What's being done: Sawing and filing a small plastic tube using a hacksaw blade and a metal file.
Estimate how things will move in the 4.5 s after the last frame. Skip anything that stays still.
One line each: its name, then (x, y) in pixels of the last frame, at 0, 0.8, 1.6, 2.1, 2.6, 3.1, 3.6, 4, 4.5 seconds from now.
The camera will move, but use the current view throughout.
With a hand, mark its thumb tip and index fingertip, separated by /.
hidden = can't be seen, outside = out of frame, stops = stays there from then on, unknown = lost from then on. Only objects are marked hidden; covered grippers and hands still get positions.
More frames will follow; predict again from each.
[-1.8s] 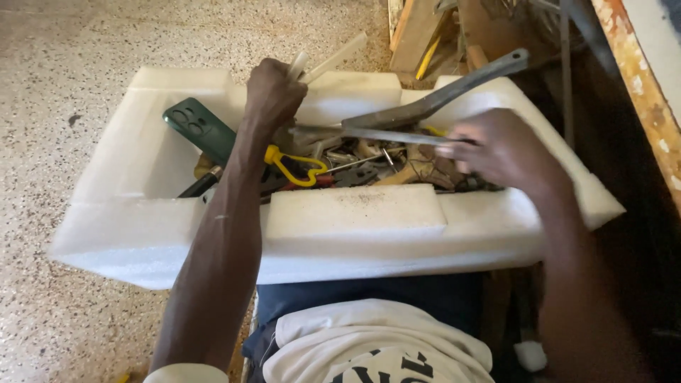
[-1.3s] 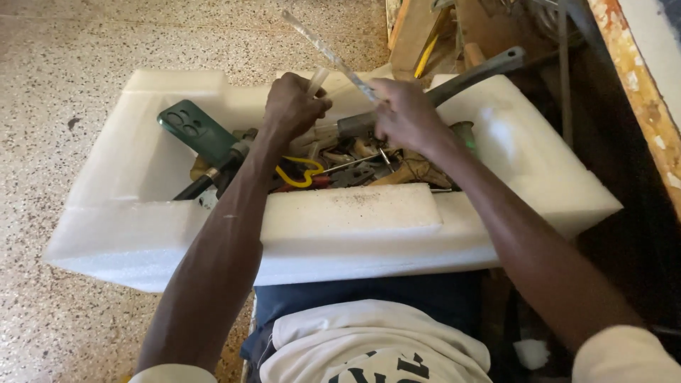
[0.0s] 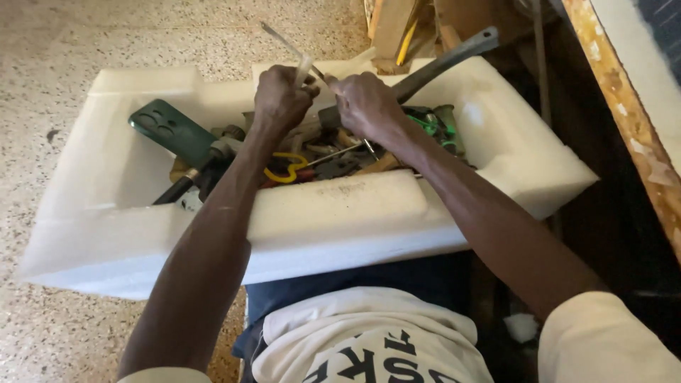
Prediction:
hacksaw blade: (317, 72) (333, 85) (314, 74) (316, 78) (311, 76) (303, 71) (297, 59) (326, 79) (326, 80)
left hand: (314, 86)/(312, 90) (311, 83)/(306, 88) (303, 85)/(299, 93) (305, 87)/(299, 85) (300, 84)/(296, 85) (299, 84)/(298, 87) (295, 84)/(296, 88) (302, 82)/(299, 85) (304, 84)/(302, 87)
right hand: (343, 92)/(331, 86) (366, 108)/(341, 88) (346, 98)/(329, 92) (345, 97)/(325, 80) (332, 93)/(321, 81) (326, 87)/(312, 75) (326, 84)/(312, 71) (357, 95)/(327, 76) (355, 98)/(330, 79)

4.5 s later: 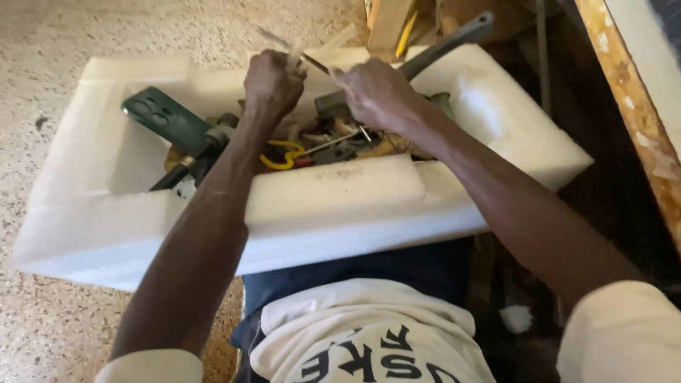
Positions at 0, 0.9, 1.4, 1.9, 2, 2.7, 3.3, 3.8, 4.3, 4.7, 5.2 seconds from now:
translucent plastic tubes: (300, 62) (293, 64) (291, 67) (298, 65) (293, 64) (293, 62) (231, 27) (315, 68) (317, 70) (312, 66) (294, 57)
hacksaw blade: (325, 69) (305, 62) (304, 64) (310, 61) (323, 70) (334, 60) (336, 146) stops
left hand: (303, 73)/(300, 77) (291, 71)/(293, 78) (294, 75)/(292, 77) (289, 78)/(292, 86) (292, 76)/(294, 78) (295, 69)/(291, 76) (239, 47)/(244, 54) (313, 74)/(312, 68) (295, 68)/(306, 64) (291, 65)/(303, 63) (286, 49)/(288, 73)
right hand: (354, 87)/(329, 68) (334, 81)/(319, 66) (338, 83)/(314, 63) (336, 81)/(317, 70) (355, 83)/(325, 64) (352, 87)/(343, 58) (384, 139)/(382, 144) (346, 64)/(339, 55) (328, 69)/(347, 67) (317, 72)/(341, 65) (300, 61)/(329, 63)

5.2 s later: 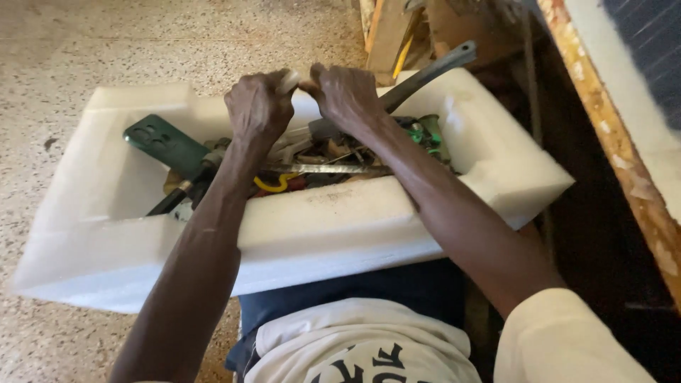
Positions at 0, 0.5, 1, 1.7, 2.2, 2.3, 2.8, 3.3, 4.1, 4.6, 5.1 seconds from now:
hacksaw blade: (332, 169) (332, 169) (349, 160) (316, 92) (326, 96) (315, 87) (315, 88) (318, 92) (315, 81) (321, 91) (316, 94)
left hand: (287, 75)/(289, 97) (300, 92)/(296, 87) (287, 87)/(281, 100) (301, 97)/(296, 95) (305, 93)/(297, 96) (307, 93)/(304, 102) (314, 97)/(311, 95) (303, 91)/(299, 92) (309, 96)/(309, 98) (302, 93)/(296, 95) (298, 93)/(298, 101)
right hand: (300, 86)/(327, 88) (325, 79)/(328, 59) (379, 158)/(361, 165) (334, 112)/(319, 93) (367, 120)/(332, 89) (333, 107)/(317, 90) (343, 108)/(324, 80) (352, 111)/(327, 89) (336, 98)/(317, 81) (342, 108)/(325, 84) (336, 106)/(318, 82)

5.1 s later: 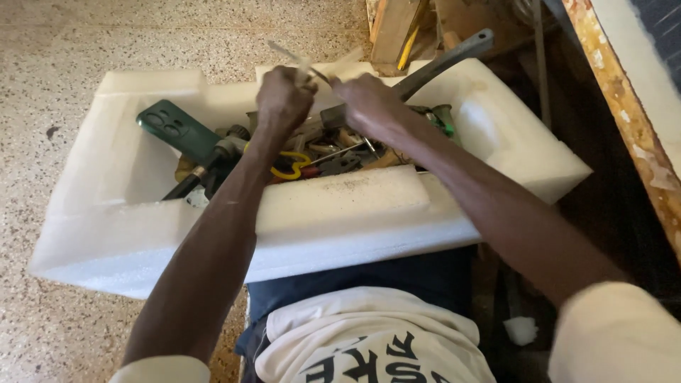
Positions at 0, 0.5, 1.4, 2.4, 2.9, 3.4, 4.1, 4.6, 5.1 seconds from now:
hacksaw blade: (328, 82) (332, 79) (327, 80) (348, 86) (324, 75) (320, 75) (333, 80) (322, 75) (316, 63)
left hand: (308, 81)/(308, 89) (316, 84)/(314, 86) (316, 86)/(316, 95) (320, 91)/(314, 87) (311, 93)/(307, 97) (311, 91)/(309, 94) (314, 95)/(307, 95) stops
right hand: (348, 95)/(330, 70) (364, 93)/(333, 73) (355, 95)/(332, 75) (382, 108)/(352, 79) (348, 95)/(330, 79) (344, 96)/(328, 81) (362, 100)/(341, 75) (345, 92)/(329, 74) (337, 88)/(326, 73)

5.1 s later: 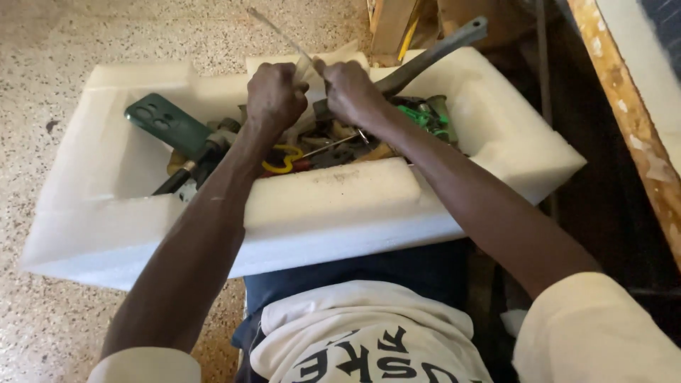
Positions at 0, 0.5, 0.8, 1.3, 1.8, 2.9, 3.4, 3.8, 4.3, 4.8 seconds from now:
translucent plastic tubes: (305, 72) (261, 43) (280, 42) (312, 73) (319, 82) (311, 74) (296, 74) (297, 71) (303, 78) (302, 78)
hacksaw blade: (309, 59) (349, 97) (352, 147) (352, 147) (352, 147) (352, 147) (377, 125) (386, 64) (333, 66) (326, 77)
left hand: (306, 93)/(295, 96) (267, 62)/(254, 49) (267, 54)/(281, 42) (315, 84)/(318, 75) (307, 85)/(318, 74) (314, 84)/(306, 93) (299, 82)/(290, 94) (302, 79)/(298, 78) (312, 85)/(310, 82) (312, 80)/(309, 82)
right hand: (330, 83)/(319, 69) (390, 122)/(381, 127) (381, 102)/(379, 112) (329, 75)/(329, 65) (331, 83)/(334, 69) (345, 71)/(350, 63) (385, 129)/(385, 137) (433, 74)/(423, 81) (353, 94)/(341, 73) (366, 104)/(343, 78)

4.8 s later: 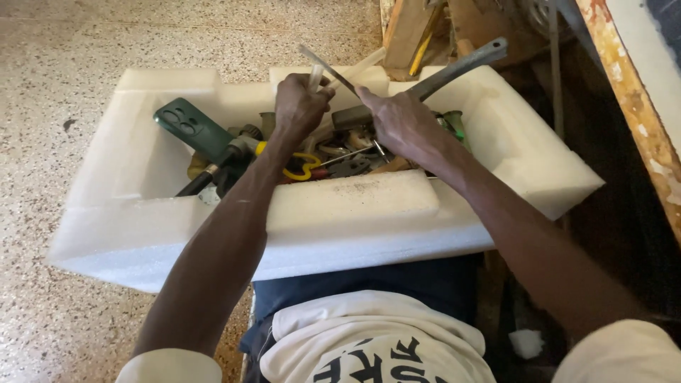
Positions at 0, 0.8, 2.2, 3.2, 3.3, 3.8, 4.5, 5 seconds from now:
translucent plastic tubes: (326, 85) (326, 87) (344, 78) (331, 113) stops
hacksaw blade: (348, 85) (345, 84) (328, 83) (327, 91) (329, 94) stops
green smartphone: (195, 128) (195, 128) (195, 128) (209, 118) (205, 114) (118, 104) (157, 114) (181, 122)
left hand: (333, 88)/(330, 89) (338, 97)/(334, 95) (339, 125)/(326, 99) (199, 108)/(187, 110) (182, 105)/(176, 103) (53, 72)/(26, 71) (113, 92)/(110, 84) (152, 103)/(155, 87)
right hand: (385, 113)/(363, 87) (369, 103)/(352, 92) (326, 109)/(320, 84) (332, 116)/(328, 85) (333, 116)/(327, 86) (330, 113)/(326, 90) stops

